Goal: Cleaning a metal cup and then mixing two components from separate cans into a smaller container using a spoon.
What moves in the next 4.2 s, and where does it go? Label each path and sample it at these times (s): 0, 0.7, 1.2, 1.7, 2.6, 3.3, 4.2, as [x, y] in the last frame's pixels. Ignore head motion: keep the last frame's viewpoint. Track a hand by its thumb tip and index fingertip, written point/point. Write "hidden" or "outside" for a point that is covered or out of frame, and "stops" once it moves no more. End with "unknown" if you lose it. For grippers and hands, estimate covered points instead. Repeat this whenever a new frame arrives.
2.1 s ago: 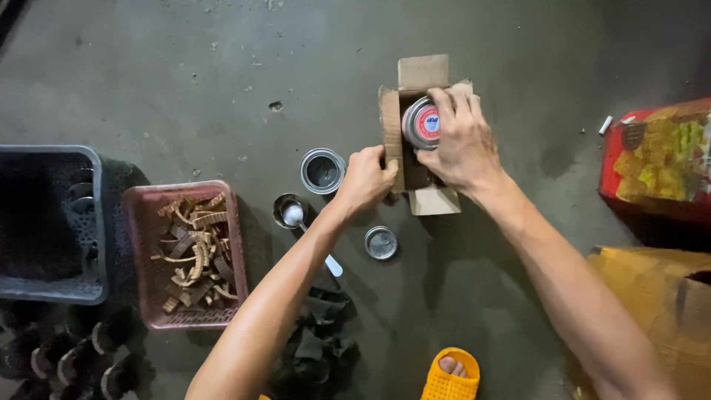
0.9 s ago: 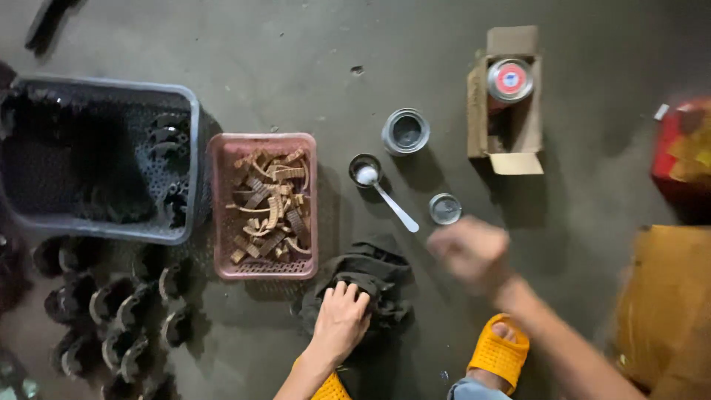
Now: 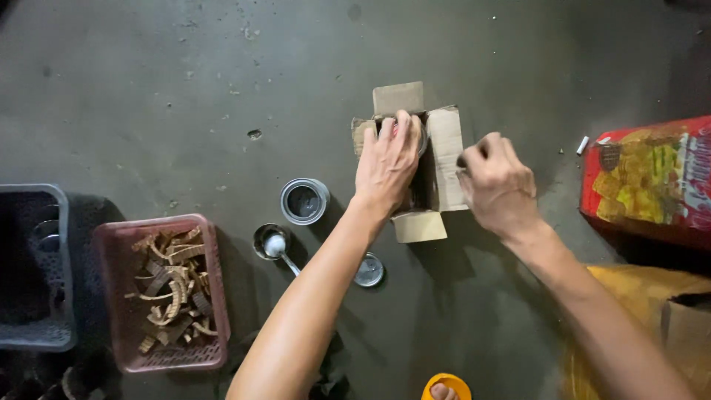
closed can with red label: [404, 134] [335, 129] [278, 183] [363, 157] [387, 133] stops
small open cardboard box: [413, 163] [397, 161] [394, 158] [391, 163] stops
dark cloth rag: [330, 372] [330, 372] [330, 372] [330, 372] [330, 372] [261, 373] [273, 373]
left hand: [403, 157]/[410, 116] [356, 161]/[304, 83] [315, 199]/[237, 123] [382, 177]/[334, 112] [312, 296]/[300, 281] [231, 351]/[237, 338] [273, 342]/[275, 323]
right hand: [458, 173]/[467, 157] [409, 195]/[401, 174] [399, 167]/[399, 168] [430, 191]/[434, 178] [446, 264]/[440, 247] [305, 343]/[304, 341] [293, 337]/[294, 336]

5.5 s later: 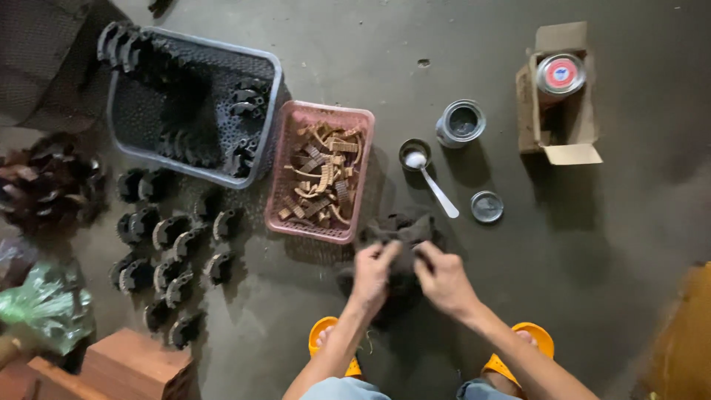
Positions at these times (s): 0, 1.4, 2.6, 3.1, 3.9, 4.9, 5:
metal spoon: [432, 184] [436, 185] [412, 167] [408, 166] stops
thin flat metal scraper: hidden [465, 196] [479, 197] [428, 170] [421, 176] [427, 176] [424, 168]
left hand: [389, 244]/[392, 250] [423, 180]/[405, 146] [416, 172]/[420, 160] [417, 164]/[414, 158] [412, 162]/[406, 158] stops
right hand: [421, 261]/[419, 255] [453, 202]/[448, 202] [482, 208]/[478, 184] [433, 189]/[427, 173] [428, 195]/[421, 178] [429, 194]/[424, 177] [428, 191]/[424, 172]

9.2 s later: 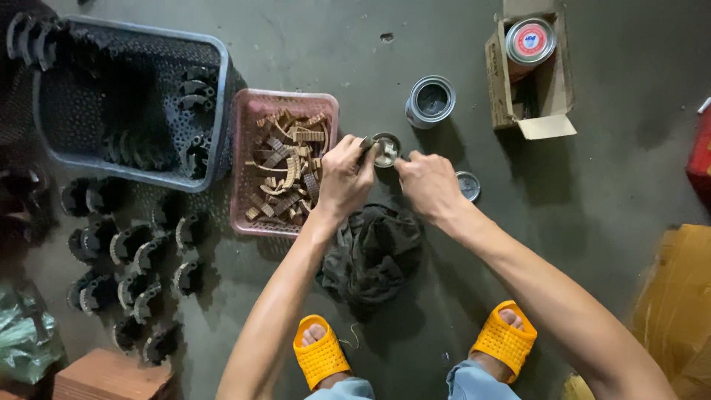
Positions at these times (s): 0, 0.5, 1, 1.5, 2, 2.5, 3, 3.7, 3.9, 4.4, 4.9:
metal spoon: [369, 144] [366, 142] [366, 141] [371, 139] [363, 139] [356, 138] [356, 135] [356, 130] [364, 136] [358, 132] [360, 138]
left hand: [376, 148]/[373, 147] [374, 147]/[372, 147] [375, 146]/[372, 148] [377, 143]/[372, 147] [368, 141]/[367, 141] [363, 142]/[362, 138] [363, 139]/[361, 137] [365, 136]/[362, 135] [370, 137]/[368, 138] [364, 137]/[359, 135] [365, 141]/[363, 137]
right hand: [402, 174]/[402, 168] [405, 178]/[404, 176] [400, 178]/[397, 171] [401, 172]/[398, 165] [405, 172]/[398, 163] [409, 180]/[404, 170] [412, 175]/[406, 164] [411, 175]/[406, 159] [402, 174]/[394, 155] stops

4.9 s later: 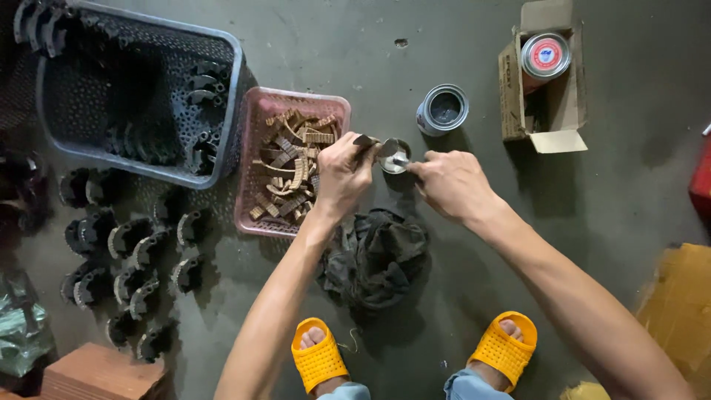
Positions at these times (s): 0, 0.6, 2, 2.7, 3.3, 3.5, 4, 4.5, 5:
metal spoon: [372, 143] [374, 140] [375, 119] [373, 120] [369, 123] [372, 122] [364, 133] stops
thin flat metal scraper: [403, 163] [407, 164] [397, 149] [395, 145] [398, 148] [404, 154] [405, 157] [410, 166] [413, 157]
left hand: [377, 146]/[376, 143] [379, 145]/[379, 140] [384, 124]/[372, 135] [380, 124]/[365, 136] [378, 128]/[363, 139] [381, 129]/[370, 137] [370, 133]/[365, 138] [362, 136]/[356, 139] [366, 136]/[364, 138]

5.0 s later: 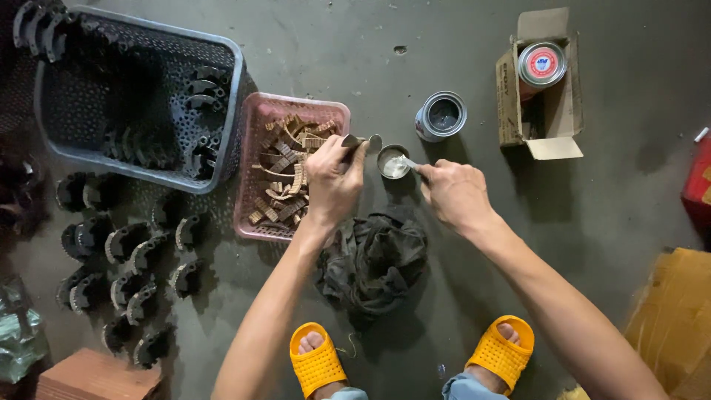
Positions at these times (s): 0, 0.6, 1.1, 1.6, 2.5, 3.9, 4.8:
metal spoon: [360, 142] [350, 159] [342, 176] [349, 179] [347, 187] stops
thin flat metal scraper: [412, 164] [417, 163] [433, 167] [431, 171] [407, 174] [421, 161] [421, 158]
left hand: [367, 145]/[365, 147] [353, 162]/[352, 154] [331, 183]/[337, 176] [319, 183]/[335, 177] [327, 193]/[339, 184] [318, 195]/[331, 187] [319, 196]/[333, 188]
right hand: [419, 181]/[417, 170] [426, 177]/[419, 164] [442, 182]/[438, 177] [436, 185]/[433, 181] [410, 180]/[413, 173] [423, 184]/[422, 171] [423, 182]/[421, 166]

